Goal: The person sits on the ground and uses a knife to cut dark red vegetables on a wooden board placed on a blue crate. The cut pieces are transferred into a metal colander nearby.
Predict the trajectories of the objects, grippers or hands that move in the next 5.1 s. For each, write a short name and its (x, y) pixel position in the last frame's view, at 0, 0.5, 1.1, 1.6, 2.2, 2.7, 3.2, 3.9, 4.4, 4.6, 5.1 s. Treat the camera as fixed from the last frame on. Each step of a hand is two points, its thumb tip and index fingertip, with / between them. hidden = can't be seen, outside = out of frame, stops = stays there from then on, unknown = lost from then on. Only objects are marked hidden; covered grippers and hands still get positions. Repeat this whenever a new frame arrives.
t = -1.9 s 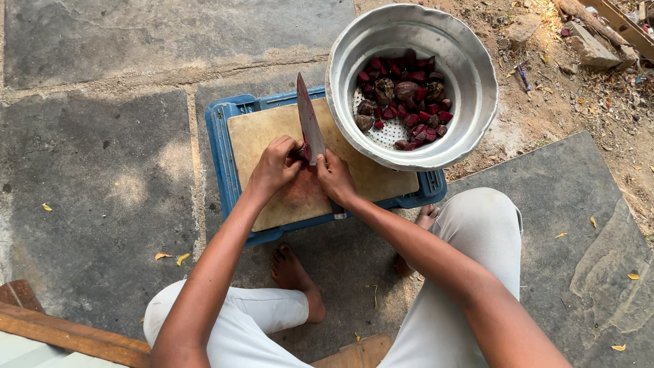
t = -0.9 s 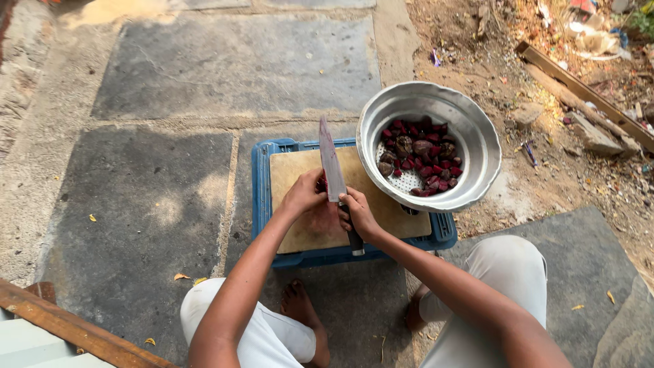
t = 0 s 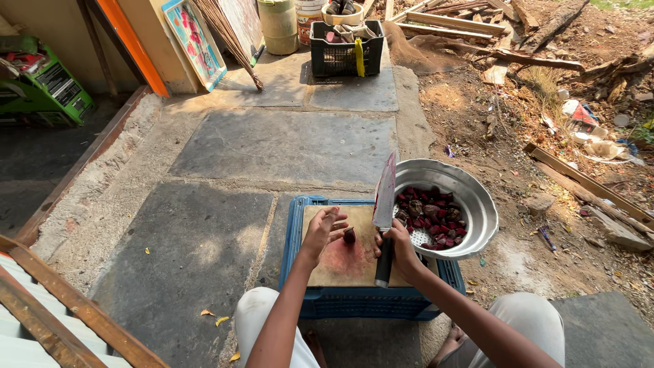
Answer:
large kitchen knife with black handle: (383, 215) (377, 207) (336, 208) (340, 204) (341, 203) (337, 205) (334, 206) (332, 209) (332, 213) stops
left hand: (334, 210)/(339, 211) (312, 198)/(332, 187) (310, 196)/(328, 183) (309, 193)/(330, 179) (313, 191)/(331, 181) (310, 191)/(326, 182) (308, 190)/(325, 179) (301, 189)/(320, 177) (297, 188)/(316, 177) stops
right hand: (385, 233)/(379, 225) (374, 231)/(373, 225) (350, 242)/(346, 219) (357, 238)/(350, 216) (358, 234)/(351, 220) (357, 238)/(348, 219) (355, 239)/(345, 221) (356, 241)/(345, 223) (354, 242)/(343, 223) stops

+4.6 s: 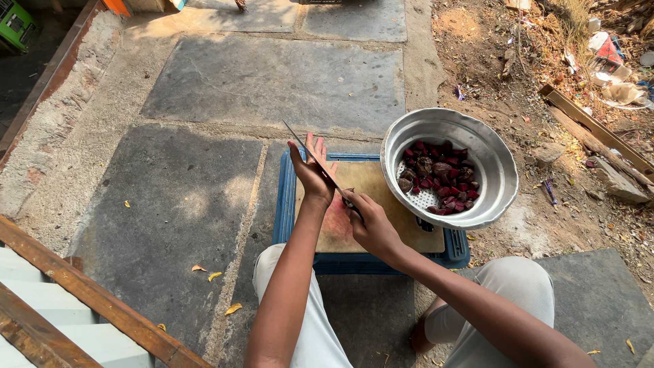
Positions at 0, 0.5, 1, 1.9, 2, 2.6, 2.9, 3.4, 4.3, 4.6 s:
large kitchen knife with black handle: (330, 178) (330, 180) (330, 189) (355, 226) (354, 226) (353, 232) (352, 235) (340, 201) (331, 195) (338, 198)
left hand: (287, 147)/(309, 132) (284, 146)/(305, 132) (278, 146)/(298, 132) (209, 155)/(285, 141) (208, 155)/(285, 143) (229, 161)/(254, 166) (209, 157)/(248, 145) (251, 157)/(289, 140) (285, 143)/(333, 136) (235, 156)/(263, 142)
right hand: (354, 212)/(342, 190) (353, 215)/(342, 194) (349, 219)/(342, 199) (359, 242)/(356, 238) (358, 241)/(355, 239) (355, 242)/(352, 242) (353, 244)/(351, 243) (351, 224)/(344, 222) (344, 216)/(339, 216) (348, 219)/(339, 210)

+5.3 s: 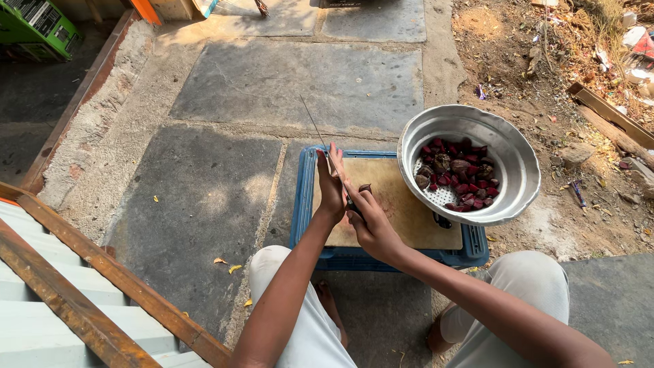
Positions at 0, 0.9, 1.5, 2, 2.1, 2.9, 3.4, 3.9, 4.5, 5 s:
large kitchen knife with black handle: (336, 171) (315, 197) (316, 209) (382, 206) (399, 197) (556, 182) (538, 178) (494, 172) (394, 189) (398, 202)
left hand: (317, 156)/(331, 142) (265, 154)/(295, 135) (221, 146)/(254, 119) (228, 153)/(284, 127) (232, 151)/(280, 128) (257, 154)/(278, 161) (251, 151)/(277, 137) (317, 152)/(325, 138) (311, 133)/(346, 119) (302, 133)/(337, 113)
right hand: (350, 213)/(344, 181) (344, 234)/(332, 203) (365, 242)/(352, 218) (387, 211)/(379, 195) (400, 197)/(393, 184) (531, 168)/(535, 168) (511, 167)/(514, 166) (466, 171)/(468, 167) (385, 215)/(393, 203) (359, 182)/(367, 172)

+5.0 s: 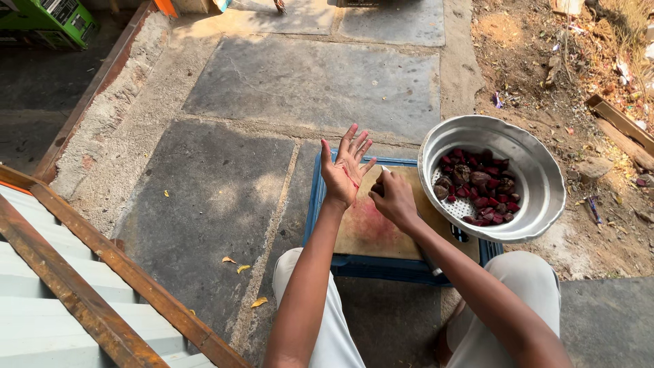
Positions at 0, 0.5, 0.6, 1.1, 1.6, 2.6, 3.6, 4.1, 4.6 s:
dark red beetroot piece: (377, 189) (381, 179) (398, 170) (394, 169) (383, 166) (370, 187) (381, 165) (368, 189) (376, 165)
left hand: (320, 141)/(355, 123) (330, 145)/(357, 124) (331, 145)/(357, 123) (336, 145)/(365, 125) (340, 145)/(373, 130) (323, 145)/(359, 128) (349, 146)/(371, 130) (312, 142)/(337, 121) (343, 146)/(372, 132)
right hand: (370, 193)/(378, 183) (381, 184)/(391, 177) (390, 181)/(400, 176) (385, 177)/(394, 170) (373, 177)/(383, 168) (371, 189)/(379, 179) (379, 173)/(392, 170) (366, 197)/(377, 194) (374, 173)/(387, 170)

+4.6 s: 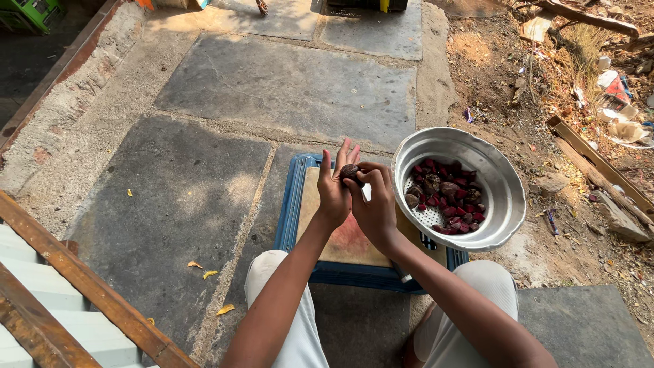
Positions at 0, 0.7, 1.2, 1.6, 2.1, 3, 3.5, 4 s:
large kitchen knife with black handle: (383, 225) (383, 225) (383, 225) (400, 221) (392, 218) (394, 224) stops
dark red beetroot piece: (350, 173) (348, 222) (357, 216) stops
left hand: (318, 153)/(349, 139) (270, 143)/(344, 143) (267, 143)/(315, 131) (290, 144)/(326, 141) (323, 148)/(348, 155) (341, 157)/(387, 150) (333, 153)/(379, 144) (354, 166)/(394, 158)
right hand: (349, 180)/(361, 177) (343, 223)/(352, 218) (360, 216)/(360, 209) (372, 224)/(373, 221) (372, 226)/(376, 225) (349, 204)/(348, 209) (351, 206)/(346, 212) (357, 196)/(346, 211)

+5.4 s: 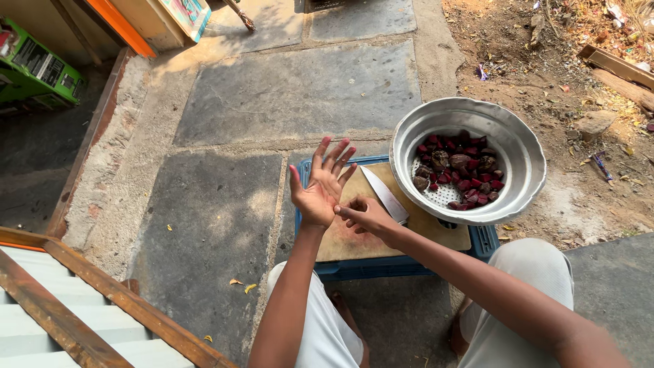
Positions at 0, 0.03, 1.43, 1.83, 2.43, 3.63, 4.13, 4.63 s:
large kitchen knife with black handle: (398, 213) (398, 213) (400, 213) (388, 207) (380, 198) (382, 206) (394, 231) (382, 217)
dark red beetroot piece: (358, 205) (358, 205) (373, 215) (369, 214) (372, 208) (377, 211) stops
left hand: (287, 165)/(329, 135) (281, 164)/(325, 134) (368, 215)/(372, 207) (369, 220)/(364, 208) (371, 213)/(371, 199) (372, 214)/(371, 209) stops
right hand: (338, 210)/(346, 214) (338, 212)/(347, 213) (397, 235)/(406, 221) (391, 215)/(394, 214) (382, 206)/(388, 208) (383, 219)/(391, 215) (396, 243)/(404, 241) (383, 230)/(390, 221)

